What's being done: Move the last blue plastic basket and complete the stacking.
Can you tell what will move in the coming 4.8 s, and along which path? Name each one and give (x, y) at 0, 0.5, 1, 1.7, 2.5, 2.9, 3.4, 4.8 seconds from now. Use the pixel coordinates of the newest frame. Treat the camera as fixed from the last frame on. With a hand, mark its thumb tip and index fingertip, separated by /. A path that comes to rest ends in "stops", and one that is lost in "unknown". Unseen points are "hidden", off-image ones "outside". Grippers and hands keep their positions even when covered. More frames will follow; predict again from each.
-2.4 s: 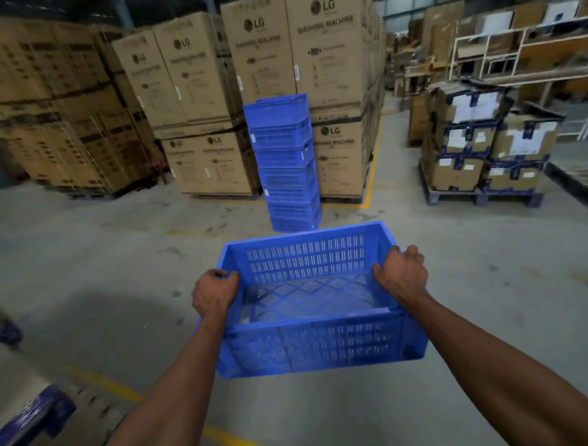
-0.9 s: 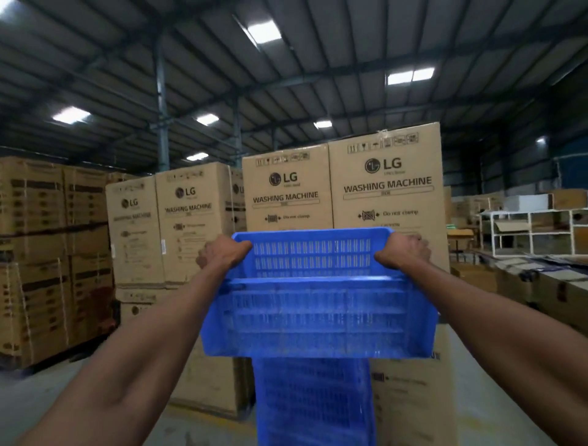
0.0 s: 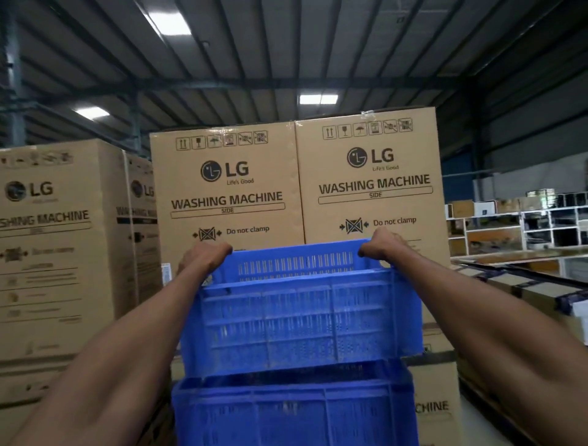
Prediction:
blue plastic basket: (301, 309) (295, 320) (278, 319) (287, 321) (284, 333) (286, 332) (283, 331) (281, 333)
left hand: (233, 247)/(218, 260) (272, 264)/(257, 279) (259, 279)/(243, 294) (275, 286)/(263, 291) (267, 288)/(261, 296) (274, 291)/(270, 286) (272, 303)/(264, 281) (276, 310)/(259, 274)
right hand: (361, 254)/(375, 251) (332, 268)/(354, 267) (309, 278)/(334, 294) (327, 277)/(351, 294) (334, 280)/(342, 283) (329, 278)/(356, 290) (316, 296)/(336, 275) (311, 298)/(339, 269)

